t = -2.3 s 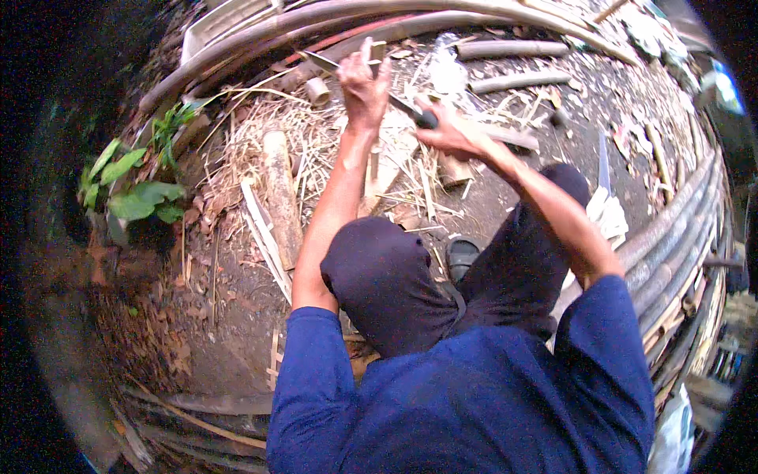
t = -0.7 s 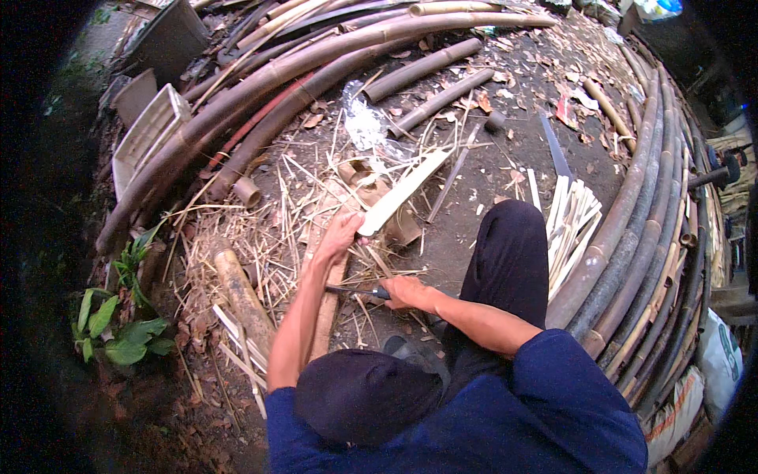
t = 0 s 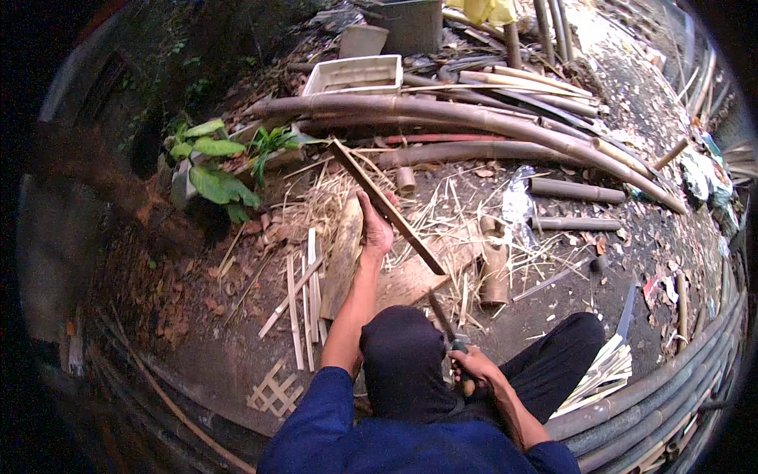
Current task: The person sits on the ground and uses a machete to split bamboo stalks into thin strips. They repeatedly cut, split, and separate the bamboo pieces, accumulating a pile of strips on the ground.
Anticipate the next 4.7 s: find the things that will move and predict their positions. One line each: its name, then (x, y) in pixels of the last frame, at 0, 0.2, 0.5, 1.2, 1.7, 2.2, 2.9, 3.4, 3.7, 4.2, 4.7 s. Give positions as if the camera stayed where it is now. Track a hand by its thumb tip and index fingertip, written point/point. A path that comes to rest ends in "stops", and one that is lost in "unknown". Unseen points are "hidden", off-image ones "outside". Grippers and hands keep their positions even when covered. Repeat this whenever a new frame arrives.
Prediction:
machete with black handle: (445, 324) (464, 317) (484, 271) (443, 212) (432, 208) (426, 222) (442, 247) (424, 246) (479, 155) (420, 265) (425, 273)
wide curved bamboo section: (388, 209) (385, 237) (395, 225) (421, 241) (427, 251) (435, 251) (439, 232) (415, 231) (509, 181) (408, 233) (404, 242)
left hand: (359, 193)/(384, 195) (373, 203)/(366, 199) (394, 207)/(380, 197) (428, 242)/(422, 231) (435, 248)/(432, 241) (392, 222)/(387, 205) (443, 183)/(439, 182) (341, 163)/(338, 156) (326, 226)/(332, 217) (424, 226)/(399, 198) (414, 221)/(407, 211)
right hand: (450, 354)/(451, 357) (465, 356)/(466, 359) (481, 322)/(486, 315) (466, 277)/(463, 264) (454, 269)/(456, 256) (452, 271)/(454, 256) (459, 273)/(458, 270) (433, 272)/(438, 265) (467, 253)/(465, 245) (426, 283)/(435, 273) (428, 297)/(436, 291)

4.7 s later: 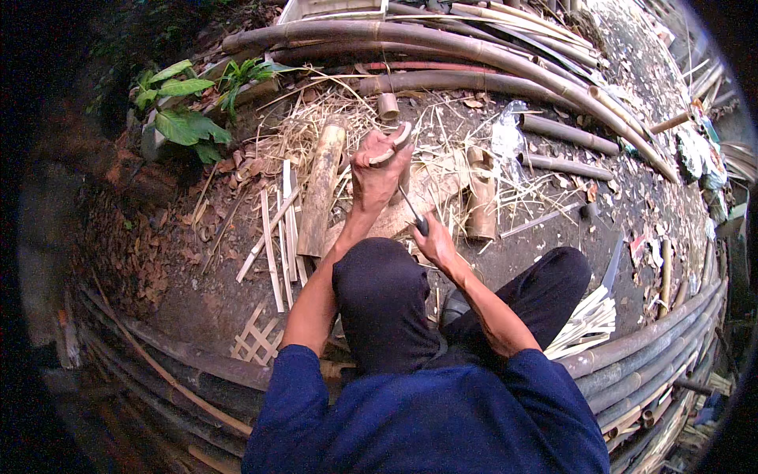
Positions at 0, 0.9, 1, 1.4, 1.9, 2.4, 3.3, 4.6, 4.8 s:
machete with black handle: (409, 204) (457, 194) (451, 160) (413, 135) (410, 140) (405, 163) (450, 176) (457, 247) (450, 242)
wide curved bamboo section: (388, 166) (381, 164) (388, 166) (397, 182) (401, 182) (396, 178) (496, 178) hidden hidden
left hand: (400, 145)/(391, 134) (379, 138)/(369, 133) (390, 150)/(380, 145) (404, 174)/(400, 166) (402, 177)/(399, 168) (431, 78)/(424, 77) (502, 167)/(507, 146) (270, 199)/(269, 213) (270, 206)/(251, 215)
right hand: (412, 229)/(421, 223) (475, 247)/(472, 239) (478, 226)/(472, 209) (448, 206)/(440, 191) (440, 214)/(442, 191) (429, 215)/(431, 193) (491, 212)/(492, 201) (470, 268)/(474, 251) (470, 268)/(474, 250)

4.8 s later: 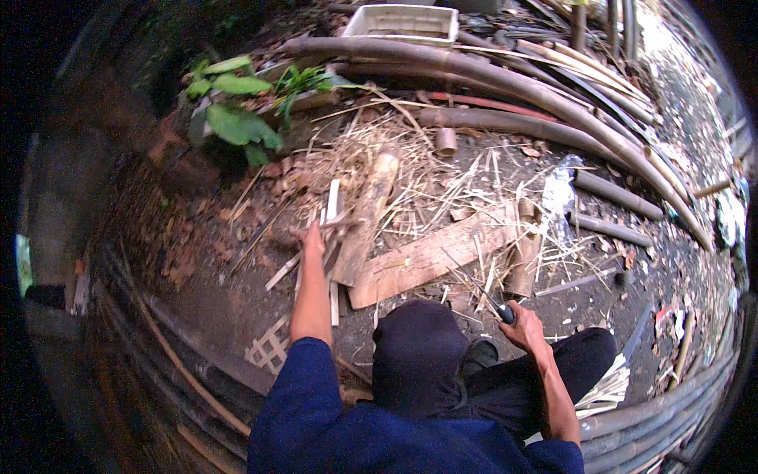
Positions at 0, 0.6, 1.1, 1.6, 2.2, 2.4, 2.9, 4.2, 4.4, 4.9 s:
machete with black handle: (488, 296) (489, 265) (503, 221) (473, 191) (465, 188) (475, 176) (472, 208) (466, 204) (588, 176) (581, 191)
split bamboo slat: (322, 232) (411, 188) (450, 226) (457, 238) (468, 234) (473, 235) (480, 245) (494, 206) (591, 242) (583, 253)
left hand: (316, 221)/(295, 225) (414, 183)/(413, 179) (450, 207)/(456, 195) (457, 230)/(462, 217) (467, 227)/(470, 213) (472, 225)/(474, 211) (503, 94)/(498, 71) (386, 250)/(385, 237) (384, 245)/(384, 235) (389, 237)/(387, 226)
right hand: (502, 326)/(509, 308) (500, 319)/(508, 307) (510, 298)/(512, 281) (495, 270)/(490, 253) (479, 275)/(488, 255) (489, 268)/(499, 247) (488, 279)/(496, 251) (474, 260)/(479, 255) (501, 249)/(507, 238) (499, 255)/(503, 247)

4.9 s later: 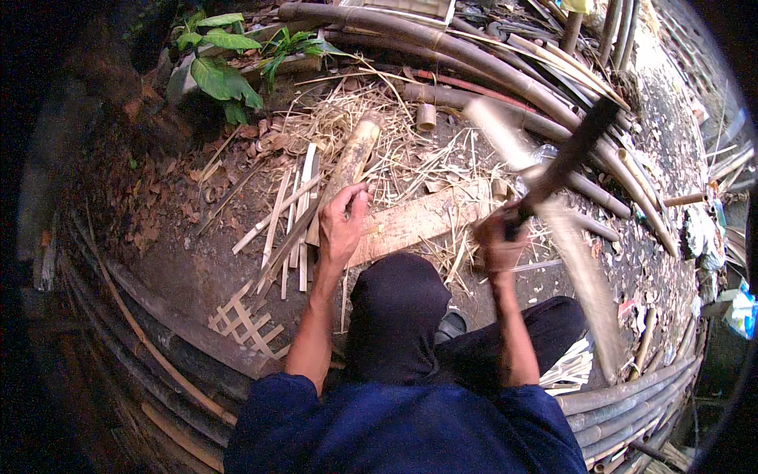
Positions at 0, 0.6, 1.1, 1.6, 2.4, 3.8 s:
machete with black handle: (559, 168) (439, 214) (437, 209) (427, 215) (428, 236) (417, 223)
split bamboo slat: (559, 225) (479, 190) (463, 176) (450, 171) (440, 170) (403, 194)
left hand: (370, 195)/(368, 184) (507, 208)/(518, 161) (496, 157)/(496, 138) (469, 145)/(472, 138) (451, 114)/(434, 96) (341, 157)/(355, 168)
right hand: (475, 222)/(480, 215) (443, 241)/(451, 238) (450, 233)/(455, 223) (436, 247)/(442, 236) (434, 262)/(442, 260) (413, 239)/(413, 241)

